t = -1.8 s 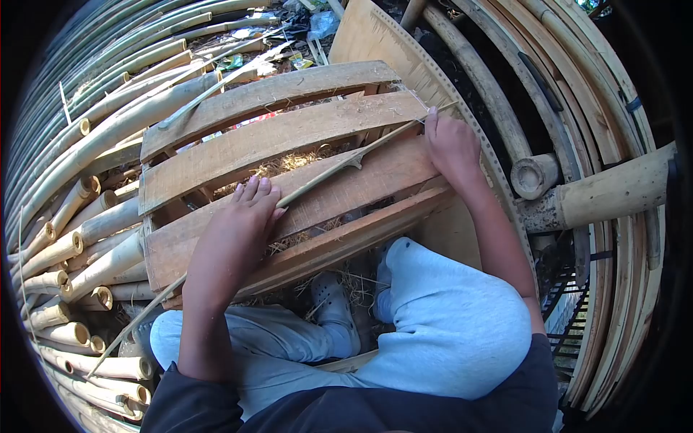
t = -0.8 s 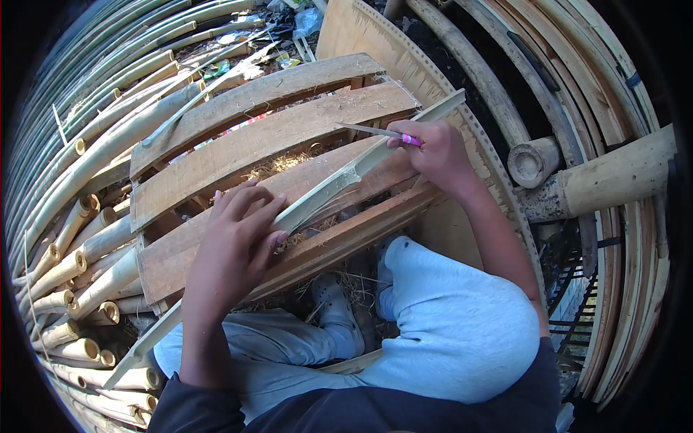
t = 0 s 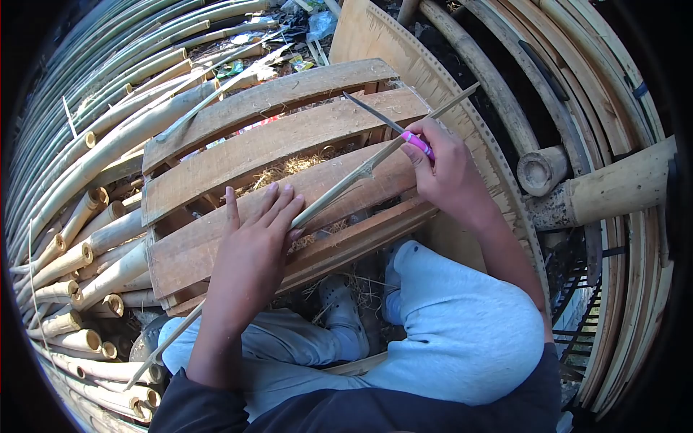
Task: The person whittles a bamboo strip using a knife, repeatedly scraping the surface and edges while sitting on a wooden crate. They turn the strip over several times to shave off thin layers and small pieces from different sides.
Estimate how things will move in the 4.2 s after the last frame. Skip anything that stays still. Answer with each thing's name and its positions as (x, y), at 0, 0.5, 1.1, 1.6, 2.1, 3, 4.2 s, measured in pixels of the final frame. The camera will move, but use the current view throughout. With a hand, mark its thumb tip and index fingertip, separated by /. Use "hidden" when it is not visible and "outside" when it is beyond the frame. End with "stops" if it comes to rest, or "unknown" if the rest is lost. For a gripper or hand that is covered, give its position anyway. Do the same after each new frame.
knife with pink handle: (396, 128) (388, 142) (381, 153) (377, 155) (366, 155) (391, 133) (373, 160)
left hand: (287, 232)/(299, 196) (296, 226)/(299, 195) (296, 217)/(297, 200) (296, 214)/(295, 194) (300, 220)/(301, 199) (302, 221)/(301, 200) (292, 209)/(298, 183)
right hand: (407, 142)/(413, 134) (393, 157)/(406, 166) (397, 153)/(416, 163) (386, 159)/(406, 169) (373, 158)/(391, 165) (390, 138)/(411, 149) (384, 170)/(400, 170)

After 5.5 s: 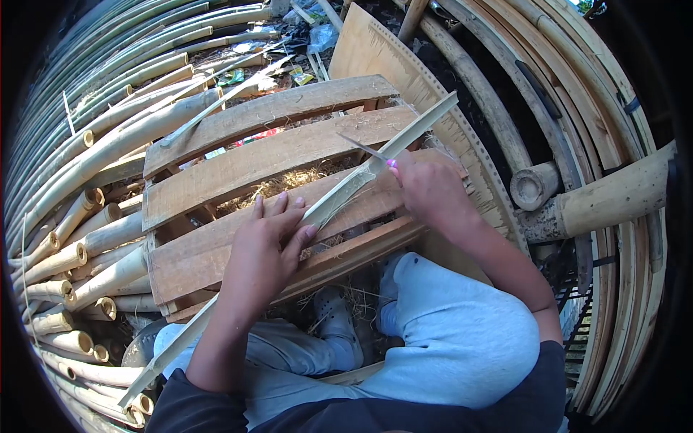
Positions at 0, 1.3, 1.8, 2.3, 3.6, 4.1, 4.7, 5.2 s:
long split bamboo strip: (311, 218) (313, 218) (312, 219) (313, 218) (304, 218) (261, 230) (233, 227) (208, 227)
knife with pink handle: (382, 158) (409, 134) (412, 135) (423, 133) (460, 104) (414, 149) (378, 163) (366, 169)
left hand: (310, 230)/(304, 206) (310, 230)/(303, 204) (310, 229)/(304, 204) (308, 228)/(304, 208) (295, 234)/(297, 215) (242, 244)/(250, 224) (234, 241)/(230, 228) (272, 214)/(265, 205)
right hand: (390, 172)/(405, 173) (419, 143)/(429, 143) (423, 144)/(434, 144) (434, 140)/(444, 141) (460, 117)/(473, 111) (414, 157)/(417, 134) (387, 171)/(390, 164) (391, 174)/(388, 173)

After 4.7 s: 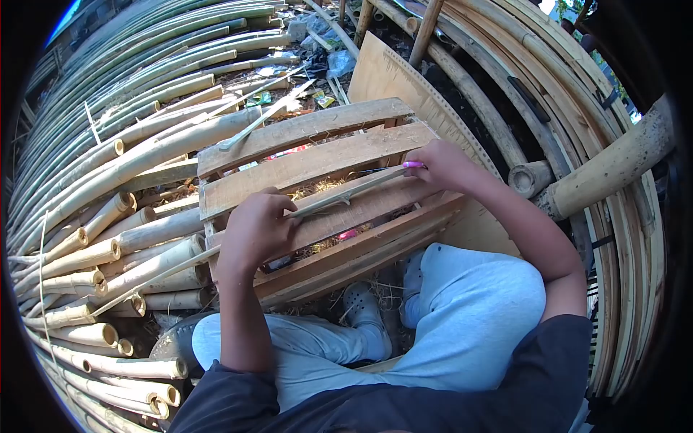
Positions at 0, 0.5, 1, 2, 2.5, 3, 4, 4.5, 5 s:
long split bamboo strip: (292, 213) (262, 219) (254, 224) (276, 213) (256, 221) (255, 222) (321, 187) (309, 211) (280, 237)
knife with pink handle: (403, 165) (394, 171) (411, 169) (460, 228) (465, 252) (450, 224) (419, 146) (390, 165) (364, 170)
left hand: (295, 222)/(291, 212) (325, 202)/(318, 197) (321, 205)/(322, 193) (325, 203)/(323, 192) (320, 203)/(318, 196) (316, 203)/(317, 196) (318, 203)/(328, 184) (307, 223)/(304, 213) (277, 246)/(269, 235)
right hand: (410, 170)/(412, 165) (413, 174)/(410, 173) (421, 181)/(419, 176) (474, 236)/(473, 241) (481, 268)/(485, 268) (466, 237)/(473, 245) (430, 152)/(430, 153) (406, 170)/(404, 168) (377, 173)/(375, 173)

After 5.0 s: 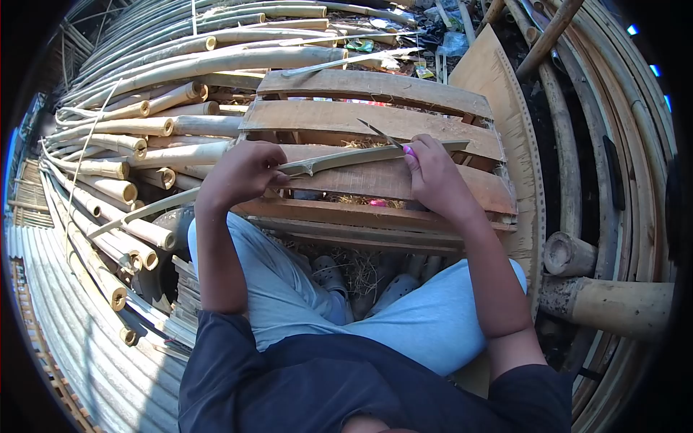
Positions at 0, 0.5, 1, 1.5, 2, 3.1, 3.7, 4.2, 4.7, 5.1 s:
long split bamboo strip: (286, 170) (301, 166) (319, 157) (320, 159) (326, 157) (338, 157) stops
knife with pink handle: (398, 146) (406, 128) (414, 126) (406, 141) (412, 132) (386, 140) (394, 135) (411, 131) (433, 127) (426, 134)
left hand: (281, 177)/(279, 164) (318, 172)/(324, 156) (325, 169)/(339, 147) (324, 167)/(330, 146) (334, 162)/(336, 145) (339, 161)/(337, 149) (336, 157)/(335, 148) stops
right hand: (408, 155)/(409, 155) (416, 137)/(417, 139) (420, 134)/(420, 130) (416, 146)/(418, 140) (420, 138)/(423, 134) (406, 132)/(413, 155) (410, 125)/(418, 146) (427, 121)/(434, 142) (446, 121)/(453, 142) (443, 127)/(451, 147)

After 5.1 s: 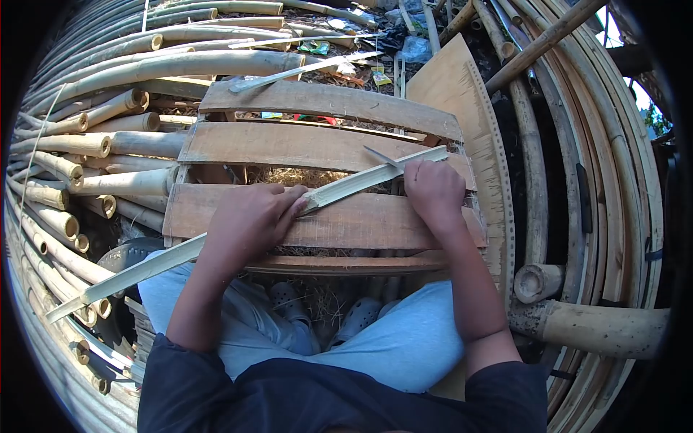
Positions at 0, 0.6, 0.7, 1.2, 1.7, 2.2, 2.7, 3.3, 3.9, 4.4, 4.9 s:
knife with pink handle: (396, 165) (437, 152) (423, 158) (372, 181) (372, 184) (356, 186) (362, 187) (357, 192) (356, 192) (361, 186) (365, 184)
left hand: (302, 201)/(302, 189) (302, 205)/(302, 192) (301, 203)/(301, 190) (301, 204)/(303, 189) (307, 217)/(310, 188) (313, 216)/(312, 192) (309, 217)/(310, 191) (313, 217)/(313, 190) (314, 214)/(313, 190) stops
right hand: (416, 159)/(422, 178) (445, 152)/(447, 169) (440, 152)/(445, 171) (386, 186)/(395, 176) (378, 191)/(386, 194) (366, 193)/(385, 201) (367, 196)/(383, 206) (363, 207)/(379, 212) (363, 201)/(380, 206) (372, 200)/(385, 205) (363, 204)/(378, 208)

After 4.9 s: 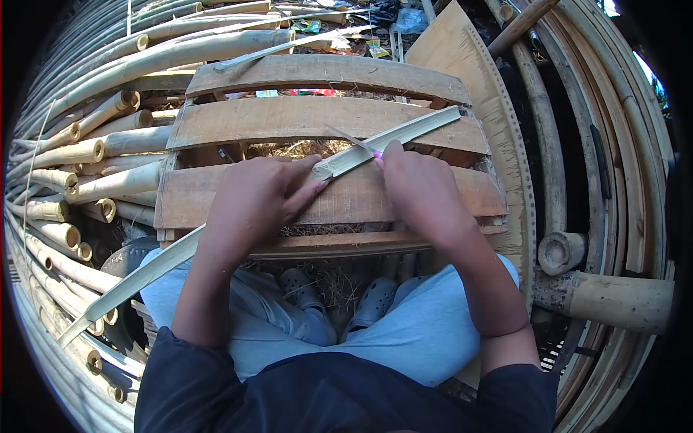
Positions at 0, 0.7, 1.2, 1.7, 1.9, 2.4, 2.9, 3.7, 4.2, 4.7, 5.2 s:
knife with pink handle: (369, 149) (374, 146) (393, 131) (410, 127) (441, 118) (453, 119) (431, 120) (434, 124) (433, 121) (442, 116) (442, 110)
right hand: (370, 172)/(387, 176) (384, 154)/(398, 161) (407, 154)/(414, 153) (422, 138)/(431, 147) (449, 132)/(457, 141) (455, 131)/(462, 141) (438, 129)/(446, 139) (449, 135)/(452, 138) (442, 128)/(449, 136) (455, 108)/(459, 131) (452, 108)/(458, 127)

